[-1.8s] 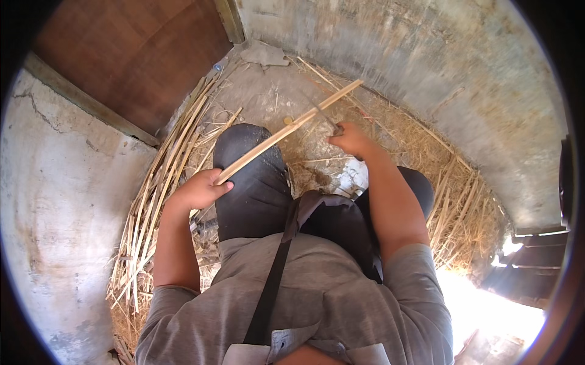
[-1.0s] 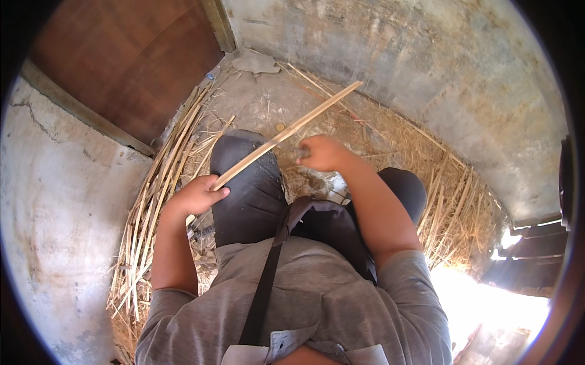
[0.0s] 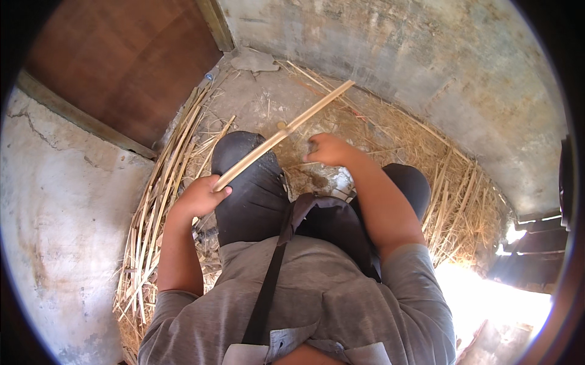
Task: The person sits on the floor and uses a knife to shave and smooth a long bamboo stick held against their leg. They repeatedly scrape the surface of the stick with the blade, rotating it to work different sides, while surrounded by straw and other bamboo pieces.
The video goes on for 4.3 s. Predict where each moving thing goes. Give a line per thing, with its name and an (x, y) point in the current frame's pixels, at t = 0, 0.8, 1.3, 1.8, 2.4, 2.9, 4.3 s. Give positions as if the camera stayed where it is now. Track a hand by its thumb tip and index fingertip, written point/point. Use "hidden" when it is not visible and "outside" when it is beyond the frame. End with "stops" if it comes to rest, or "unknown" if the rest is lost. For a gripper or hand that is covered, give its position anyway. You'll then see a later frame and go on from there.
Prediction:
long-bladed knife: (291, 133) (296, 131) (274, 148) (267, 155) (297, 134) (268, 149) (321, 115)
right hand: (306, 161)/(311, 140) (306, 155)/(315, 143) (298, 166)/(304, 147) (300, 170)/(301, 149) (309, 160)/(313, 145) (298, 166)/(304, 148) (323, 143)/(332, 137)

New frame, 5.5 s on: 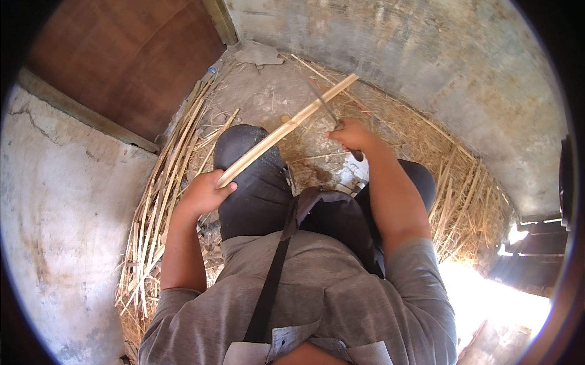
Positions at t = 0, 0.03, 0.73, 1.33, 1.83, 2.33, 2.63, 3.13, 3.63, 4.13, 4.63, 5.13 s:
long-bladed knife: (325, 108) (321, 111) (289, 135) (278, 139) (307, 122) (329, 107) (278, 140) (268, 143) (280, 140) (303, 126) (321, 112) (308, 118)
right hand: (327, 136)/(337, 129) (323, 139)/(333, 131) (309, 156)/(315, 140) (307, 158)/(312, 141) (318, 145)/(326, 134) (327, 135)/(337, 130) (308, 158)/(314, 142) (305, 161)/(311, 144) (307, 160)/(312, 142) (320, 152)/(323, 135) (325, 140)/(333, 134) (320, 147)/(328, 134)

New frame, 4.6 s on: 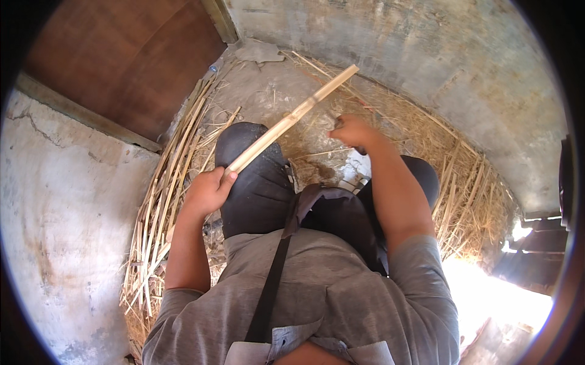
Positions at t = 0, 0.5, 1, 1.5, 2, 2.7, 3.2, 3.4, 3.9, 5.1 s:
long bamboo stick: (270, 136) (269, 135) (271, 140) (271, 139) (256, 71) (245, 90) (255, 137) (258, 144) (243, 135) (254, 140)
long-bladed knife: (323, 108) (310, 114) (328, 106) (330, 103) (320, 38) (290, 70) (263, 142) (262, 137) (267, 126) (291, 114)
left hand: (237, 175)/(222, 183) (240, 177)/(223, 184) (240, 179)/(223, 184) (240, 181)/(221, 185) (231, 93)/(219, 99) (209, 152)/(201, 164) (218, 206)/(211, 216) (222, 201)/(213, 210) (216, 197)/(209, 206) (218, 198)/(210, 206)
right hand: (327, 137)/(335, 130) (322, 144)/(330, 131) (330, 130)/(338, 123) (330, 130)/(342, 124) (324, 76)/(335, 76) (324, 103)/(330, 95) (301, 161)/(304, 145) (299, 157)/(300, 143) (302, 144)/(306, 132) (311, 135)/(313, 125)

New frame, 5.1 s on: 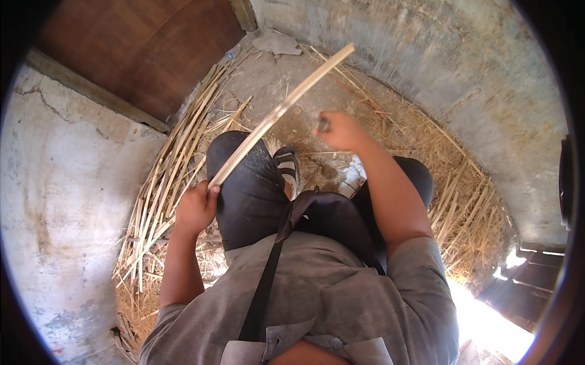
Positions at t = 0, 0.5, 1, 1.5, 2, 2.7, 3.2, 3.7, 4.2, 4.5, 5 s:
long bamboo stick: (257, 134) (263, 146) (267, 142) (262, 139) (262, 139) (256, 142) (261, 148) stops
long-bladed knife: (297, 112) (320, 102) (318, 103) (304, 113) (311, 109) (290, 106) (316, 98) (323, 91) (320, 92) (277, 146) (267, 153)
left hand: (216, 188)/(208, 195) (219, 192)/(210, 200) (219, 189)/(211, 199) (219, 188)/(214, 201) (219, 187)/(212, 199) (226, 203)/(210, 204) stops
right hand: (315, 136)/(318, 125) (327, 128)/(333, 117) (325, 132)/(329, 121) (318, 140)/(323, 131) (321, 132)/(326, 122) (310, 134)/(319, 126) (324, 127)/(331, 115) (328, 120)/(338, 111) (328, 124)/(337, 116) (313, 145)/(320, 128) (305, 154)/(311, 138)

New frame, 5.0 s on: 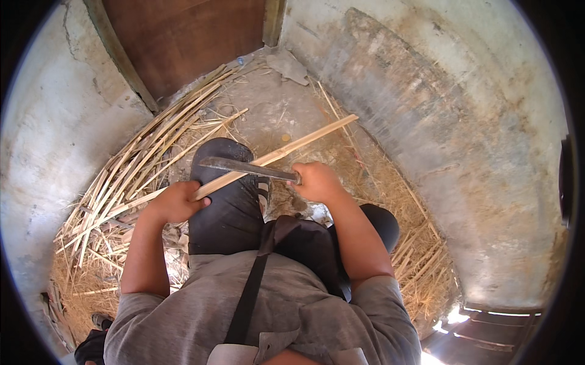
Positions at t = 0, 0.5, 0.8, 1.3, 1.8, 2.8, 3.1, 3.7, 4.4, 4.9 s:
long-bladed knife: (257, 170) (273, 163) (317, 133) (315, 137) (302, 148) (280, 161) (327, 132) (321, 130) (315, 137) (319, 142)
right hand: (293, 183)/(302, 170) (293, 183)/(304, 170) (313, 169)/(321, 165) (310, 166)/(320, 160) (304, 174)/(313, 162) (290, 181)/(299, 170) (317, 164)/(325, 161) (312, 166)/(319, 164) (314, 165)/(322, 157) (318, 167)/(327, 159)

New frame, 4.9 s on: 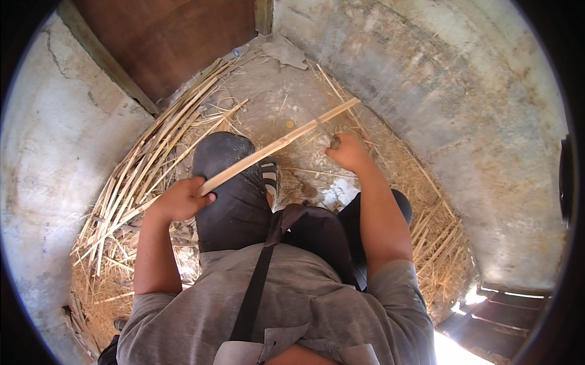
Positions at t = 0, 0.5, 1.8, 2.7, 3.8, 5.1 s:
long-bladed knife: (321, 125) (333, 113) (307, 128) (329, 117) (282, 142) (324, 119)
right hand: (322, 151)/(332, 142) (323, 144)/(329, 147) (313, 154)/(321, 143) (320, 147)/(331, 138) (298, 162)/(306, 151) (322, 148)/(330, 138)

